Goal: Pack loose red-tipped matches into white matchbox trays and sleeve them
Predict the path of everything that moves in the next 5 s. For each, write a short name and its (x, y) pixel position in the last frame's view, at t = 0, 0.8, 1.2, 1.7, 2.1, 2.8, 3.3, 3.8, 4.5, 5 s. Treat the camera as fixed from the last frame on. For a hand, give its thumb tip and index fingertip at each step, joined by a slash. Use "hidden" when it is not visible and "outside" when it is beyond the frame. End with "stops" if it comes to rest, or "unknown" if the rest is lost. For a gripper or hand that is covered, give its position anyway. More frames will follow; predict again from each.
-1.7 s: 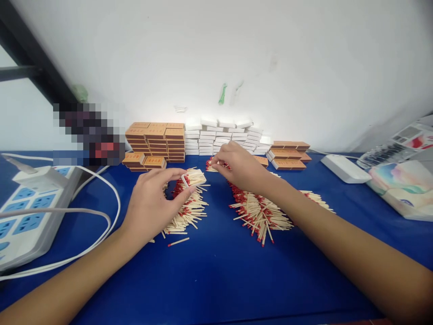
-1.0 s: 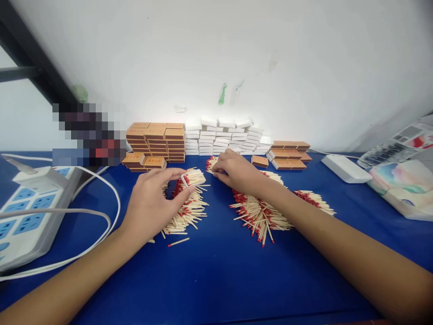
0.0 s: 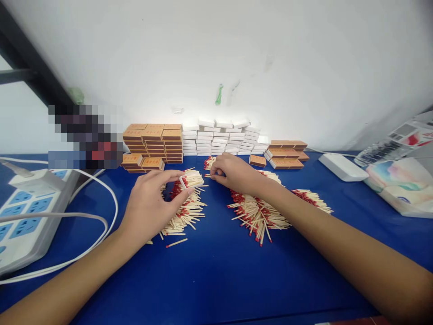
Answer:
white matchbox tray with matches: (192, 181) (192, 183) (192, 180) (192, 180) (192, 181) (192, 184) (196, 183) (197, 186) stops
red-tipped match: (211, 175) (194, 177) hidden hidden hidden hidden hidden hidden hidden hidden
red-tipped match: hidden hidden (210, 174) (210, 174) (211, 175) (193, 179) hidden hidden hidden hidden
left hand: (192, 188)/(185, 176) (194, 191)/(187, 177) (191, 189)/(185, 176) (191, 189)/(185, 176) (192, 189)/(185, 176) (194, 192)/(188, 178) (197, 192)/(190, 178) (197, 194)/(192, 179) stops
right hand: (215, 175)/(213, 179) (201, 173)/(201, 181) (211, 168)/(211, 172) (214, 176)/(212, 175) (214, 175)/(213, 178) (194, 177)/(198, 180) (204, 179)/(204, 183) (204, 184)/(206, 186) stops

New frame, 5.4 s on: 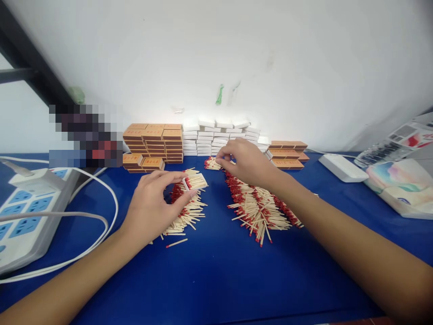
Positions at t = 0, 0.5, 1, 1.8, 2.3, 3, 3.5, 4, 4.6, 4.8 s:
red-tipped match: hidden hidden hidden (210, 178) (211, 177) (210, 175) (197, 181) hidden hidden hidden
right hand: (216, 161)/(218, 166) (214, 171)/(214, 173) (214, 174)/(217, 179) (216, 177)/(219, 181) (215, 176)/(214, 179) (212, 173)/(215, 178) (200, 183)/(201, 188) (215, 170)/(214, 174) (216, 172)/(216, 174) (217, 171)/(219, 175)

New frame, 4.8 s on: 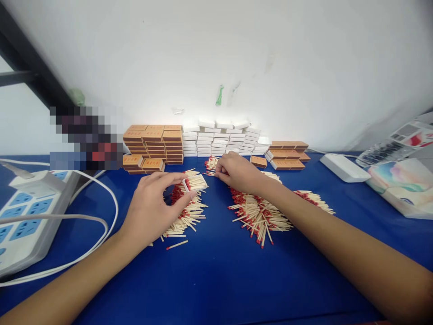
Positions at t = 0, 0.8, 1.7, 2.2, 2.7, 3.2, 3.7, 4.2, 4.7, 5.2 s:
red-tipped match: (210, 174) (211, 176) (207, 172) (198, 179) hidden hidden hidden hidden hidden hidden
right hand: (218, 172)/(219, 176) (215, 176)/(219, 180) (209, 171)/(213, 174) (203, 176)/(204, 181) (213, 175)/(213, 180) (213, 176)/(211, 179) (212, 175)/(213, 177) (216, 171)/(219, 175) (215, 171)/(215, 174) (212, 167)/(215, 171)

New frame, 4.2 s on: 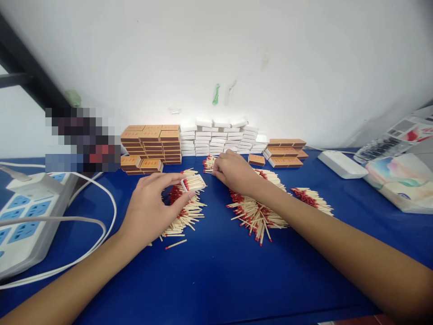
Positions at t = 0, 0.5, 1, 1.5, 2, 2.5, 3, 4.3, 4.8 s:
red-tipped match: (210, 173) (210, 172) (208, 168) (193, 178) hidden hidden hidden hidden hidden
right hand: (214, 170)/(218, 174) (213, 170)/(213, 173) (210, 167)/(213, 170) (196, 178)/(198, 182) (214, 170)/(212, 172) (211, 174)/(208, 174) (209, 174)/(210, 176) (214, 165)/(204, 167) (215, 171)/(216, 172)

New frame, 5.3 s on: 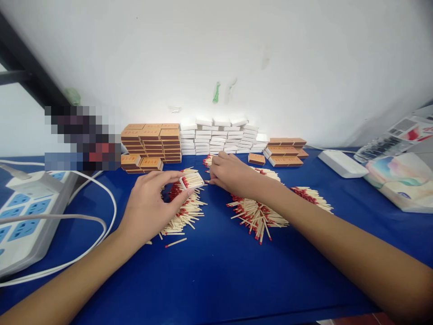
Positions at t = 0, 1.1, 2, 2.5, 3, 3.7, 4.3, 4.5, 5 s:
white matchbox tray with matches: (192, 181) (192, 180) (195, 185) (197, 186) (195, 182) (198, 181) (205, 188) (204, 193) (206, 228)
orange matchbox sleeve: (256, 158) (256, 158) (256, 158) (256, 158) (257, 158) (228, 181) (227, 183) (223, 189) (211, 223)
red-tipped match: (209, 181) (208, 175) (195, 179) hidden hidden hidden hidden hidden hidden
left hand: (192, 190)/(185, 178) (192, 189)/(185, 177) (196, 193)/(189, 178) (196, 195)/(192, 179) (195, 191)/(188, 178) (196, 191)/(190, 176) (201, 200)/(198, 182) (204, 204)/(200, 187) (216, 245)/(211, 194)
right hand: (212, 180)/(215, 180) (210, 173)/(214, 175) (197, 176)/(200, 180) (197, 179)/(200, 183) (255, 159)/(260, 155) (230, 187)/(227, 173) (226, 195)/(221, 177) (223, 202)/(219, 182) (218, 236)/(201, 224)

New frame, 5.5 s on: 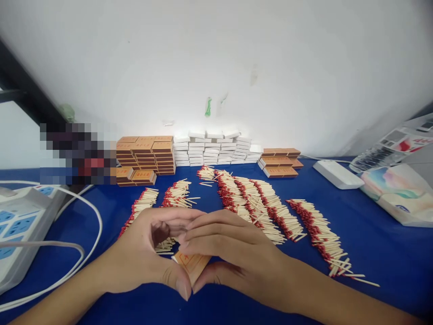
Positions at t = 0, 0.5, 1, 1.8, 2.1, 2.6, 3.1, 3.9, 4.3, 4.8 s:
white matchbox tray with matches: (183, 268) (214, 206) hidden hidden hidden hidden hidden hidden hidden hidden
orange matchbox sleeve: (192, 265) (225, 204) (276, 182) (304, 170) stops
empty white matchbox tray: hidden hidden (215, 133) (215, 133) (215, 133) (215, 133) (211, 129) (196, 138) (184, 207) (171, 185)
empty white matchbox tray: hidden hidden (213, 138) (213, 138) (213, 138) (213, 138) (213, 138) (198, 142) (194, 209) (204, 218)
left hand: (201, 296)/(210, 220) (196, 249)/(199, 201) (196, 231)/(198, 219) (168, 190)/(166, 183) (146, 175)/(141, 166) (137, 170)/(130, 163) (146, 176)/(138, 167) (151, 179)/(146, 170) (187, 216)/(185, 196) (172, 194)/(165, 178)
right hand: (192, 286)/(170, 254) (234, 210)/(224, 188) unknown

